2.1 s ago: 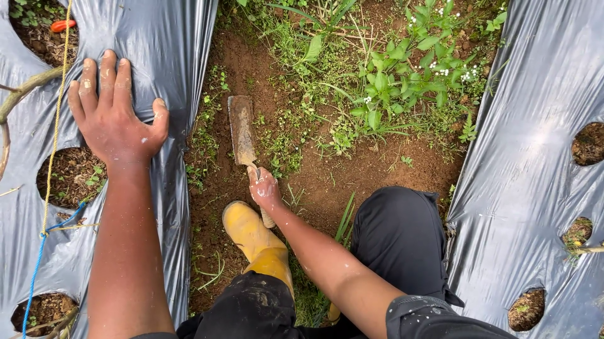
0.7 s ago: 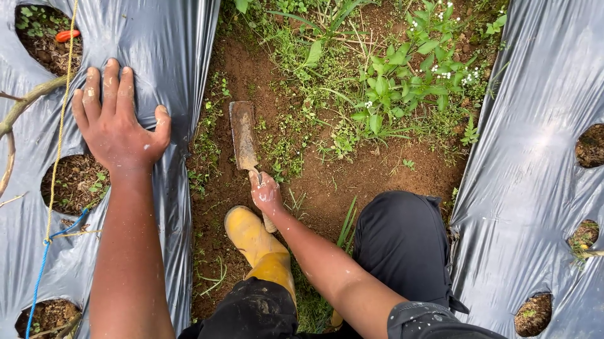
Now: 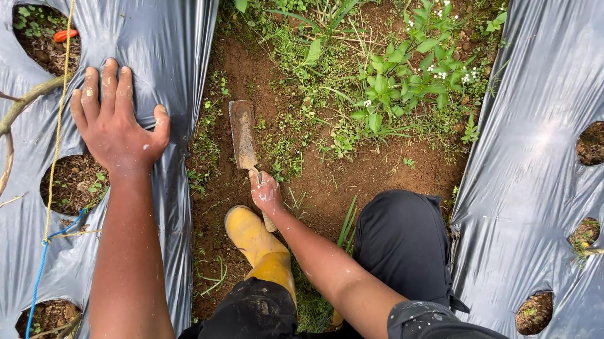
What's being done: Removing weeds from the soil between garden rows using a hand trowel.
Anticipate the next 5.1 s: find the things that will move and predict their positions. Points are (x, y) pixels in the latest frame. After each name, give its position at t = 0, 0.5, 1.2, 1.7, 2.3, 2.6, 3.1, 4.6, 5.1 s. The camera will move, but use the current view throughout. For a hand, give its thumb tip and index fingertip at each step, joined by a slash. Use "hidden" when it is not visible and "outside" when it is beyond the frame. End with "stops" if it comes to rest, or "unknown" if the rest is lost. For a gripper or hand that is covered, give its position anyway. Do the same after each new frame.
hand trowel with wooden handle: (245, 154) (246, 155) (247, 155) (246, 155) (245, 154) (245, 153) (245, 151) (262, 161) (271, 157)
right hand: (254, 174)/(263, 172) (254, 174)/(264, 171) (254, 175)/(257, 183) (255, 175)/(259, 178) (249, 175)/(249, 187) (247, 174)/(248, 186) (249, 170)/(246, 183) (266, 181)/(261, 191) (277, 175)/(278, 178)

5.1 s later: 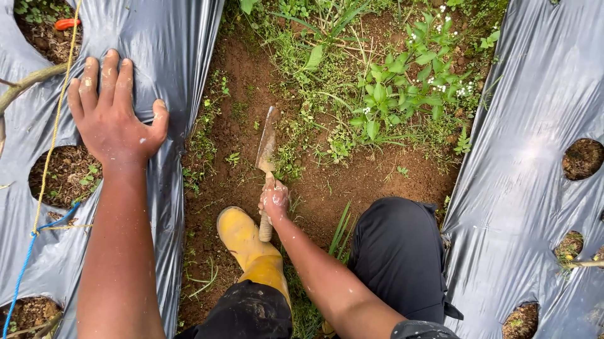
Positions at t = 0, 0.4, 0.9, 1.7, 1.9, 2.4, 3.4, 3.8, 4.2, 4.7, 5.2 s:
hand trowel with wooden handle: (266, 159) (257, 153) (257, 155) (234, 151) (237, 158) (266, 149) (270, 115) (284, 121) (300, 104) (300, 107) (292, 113)
right hand: (271, 177)/(272, 180) (264, 172)/(271, 172) (262, 176)/(270, 176) (239, 165)/(235, 186) (245, 171)/(240, 191) (266, 167)/(260, 177) (273, 132)/(275, 138) (280, 141)/(272, 146) (290, 120)/(284, 126) (295, 124)/(288, 132) (291, 135)/(291, 144)

